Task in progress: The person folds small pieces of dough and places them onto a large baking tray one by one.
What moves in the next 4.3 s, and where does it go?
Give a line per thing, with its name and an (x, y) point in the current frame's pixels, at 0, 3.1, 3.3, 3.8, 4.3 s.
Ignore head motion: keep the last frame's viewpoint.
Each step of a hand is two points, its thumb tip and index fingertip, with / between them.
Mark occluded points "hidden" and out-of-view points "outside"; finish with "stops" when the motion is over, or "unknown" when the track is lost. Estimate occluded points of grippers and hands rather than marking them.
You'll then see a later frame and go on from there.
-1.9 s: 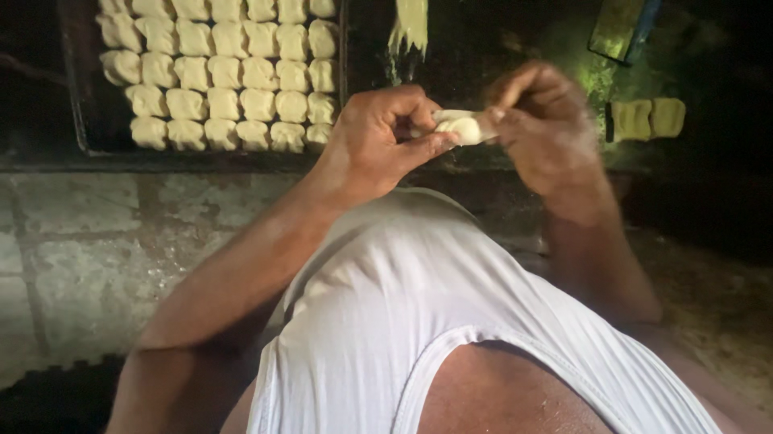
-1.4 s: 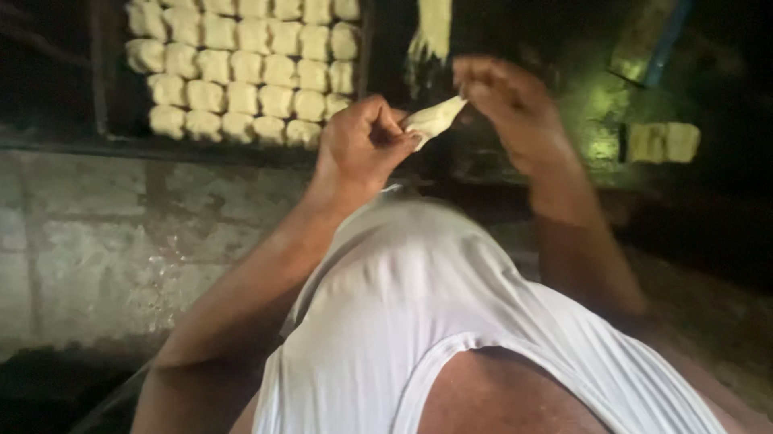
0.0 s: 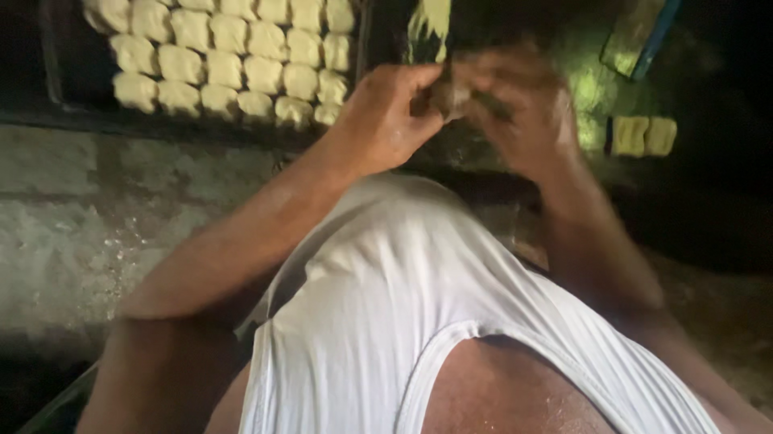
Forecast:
small dough piece: (628, 135) (628, 135) (628, 135) (611, 136) (501, 100)
right hand: (471, 97)/(474, 73) (597, 128)/(595, 124) (658, 129)/(653, 120) (583, 154)/(597, 133) (469, 136)/(475, 109)

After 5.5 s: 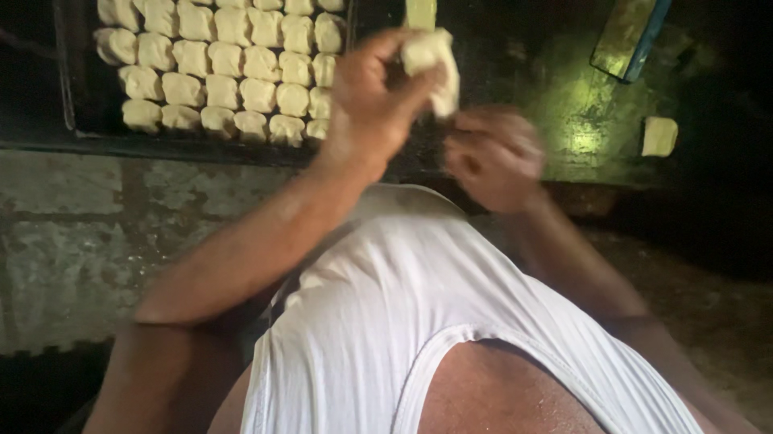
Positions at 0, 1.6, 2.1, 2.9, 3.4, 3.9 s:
small dough piece: (659, 136) (659, 136) (659, 136) (694, 114) (511, 64) hidden
right hand: (451, 137)/(451, 141) (467, 14)/(459, 1) (572, 136)/(572, 123) (631, 142)/(643, 130) (448, 134)/(461, 95) (484, 80)/(489, 60)

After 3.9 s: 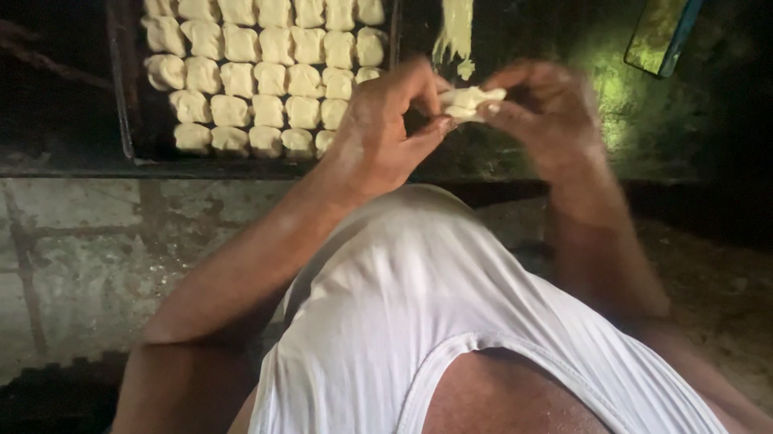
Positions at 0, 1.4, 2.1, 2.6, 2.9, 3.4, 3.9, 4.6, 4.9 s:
small dough piece: (469, 102) hidden hidden hidden outside hidden hidden hidden hidden
long dough strip: (455, 24) (455, 24) (455, 24) (455, 24) (455, 24) (455, 24) (538, 79) (687, 121) (708, 125)
left hand: (464, 118)/(446, 95) (324, 131)/(330, 124) (390, 55)/(389, 62) outside outside outside (476, 109)/(492, 45) (554, 166)/(578, 121) (547, 160)/(558, 133)

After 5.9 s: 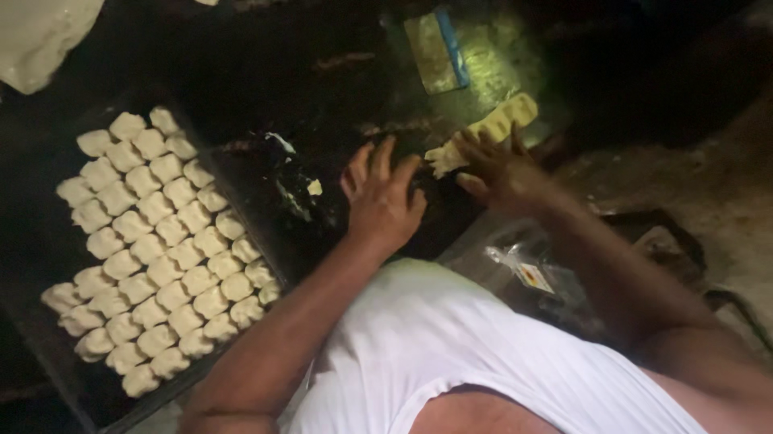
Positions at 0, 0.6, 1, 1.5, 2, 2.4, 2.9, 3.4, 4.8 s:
long dough strip: (482, 134) (448, 160) (448, 160) (448, 160) (448, 160) hidden hidden hidden hidden
blue-handled metal dough scraper: (436, 51) (384, 40) (462, 108) (516, 95) (453, 47) (424, 65) (414, 49) outside (103, 375)
small dough piece: hidden hidden hidden (428, 166) (430, 162) (418, 197) (274, 224) (247, 232) (299, 213)
left hand: (420, 197)/(415, 162) (432, 167)/(419, 150) (423, 160)/(409, 151) (414, 162)/(403, 158) (425, 161)/(411, 151) (404, 196)/(389, 186) (271, 231)/(268, 215) (254, 238)/(245, 220) (293, 210)/(311, 194)
right hand: (458, 190)/(455, 142) (381, 68)/(395, 11) (455, 91)/(462, 27) (497, 88)/(502, 67) (456, 24)/outside (425, 192)/(410, 177) (419, 61)/(427, 12) outside (329, 226)/(313, 203)

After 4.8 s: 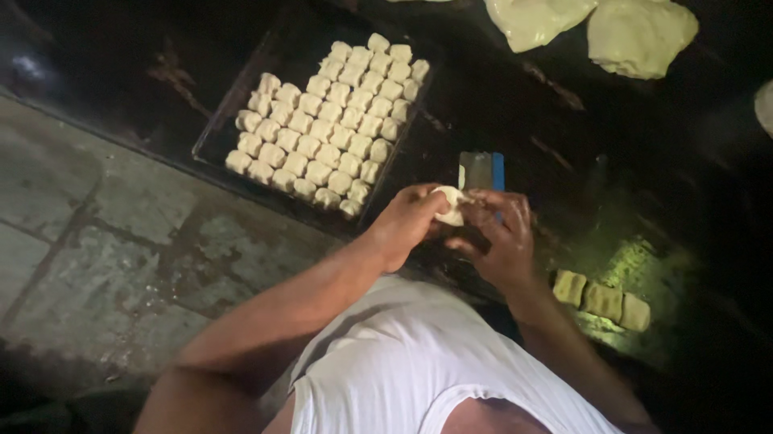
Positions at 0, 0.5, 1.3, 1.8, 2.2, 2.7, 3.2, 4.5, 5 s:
small dough piece: (449, 205) (481, 219) (451, 204) (445, 202) (434, 203) (424, 218) (456, 248) hidden hidden
small dough piece: (569, 287) (569, 287) (569, 287) (569, 287) (569, 287) (569, 287) (569, 287) (569, 287) (535, 271)
left hand: (446, 199)/(459, 203) (486, 230)/(472, 211) (437, 205)/(427, 207) (448, 216)/(448, 208) (436, 206)/(440, 204) (408, 197)/(402, 158) (317, 178)/(317, 157) (359, 88)/(341, 38) (443, 240)/(452, 213)
right hand: (451, 232)/(464, 208) (490, 218)/(485, 200) (506, 184)/(513, 165) (459, 188)/(462, 179) (435, 235)/(451, 219) (431, 215)/(430, 204) (455, 247)/(463, 227) (590, 257)/(605, 239) (524, 299)/(532, 282)

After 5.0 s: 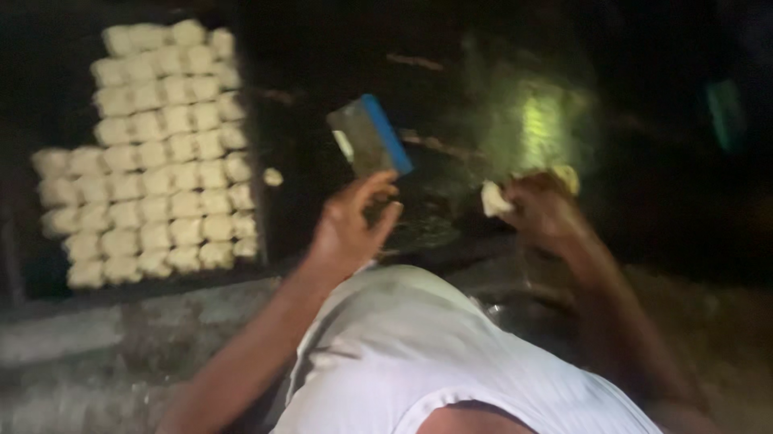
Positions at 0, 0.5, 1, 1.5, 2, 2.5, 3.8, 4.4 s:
small dough piece: (495, 199) (203, 223) (214, 228) (224, 234) (269, 198) (249, 193) outside (122, 120)
left hand: (397, 210)/(392, 179) (265, 203)/(256, 190) (321, 189)/(310, 170) (314, 167)/(327, 162) (346, 182)/(326, 181) (323, 170)/(327, 149) (224, 256)/(213, 236) (222, 281)/(205, 263)
right hand: (504, 217)/(505, 196) (343, 174)/(332, 156) (345, 170)/(345, 161) (346, 200)/(336, 174) (372, 158)/(370, 142) (349, 185)/(354, 170) (309, 5)/outside (379, 180)/(358, 144)

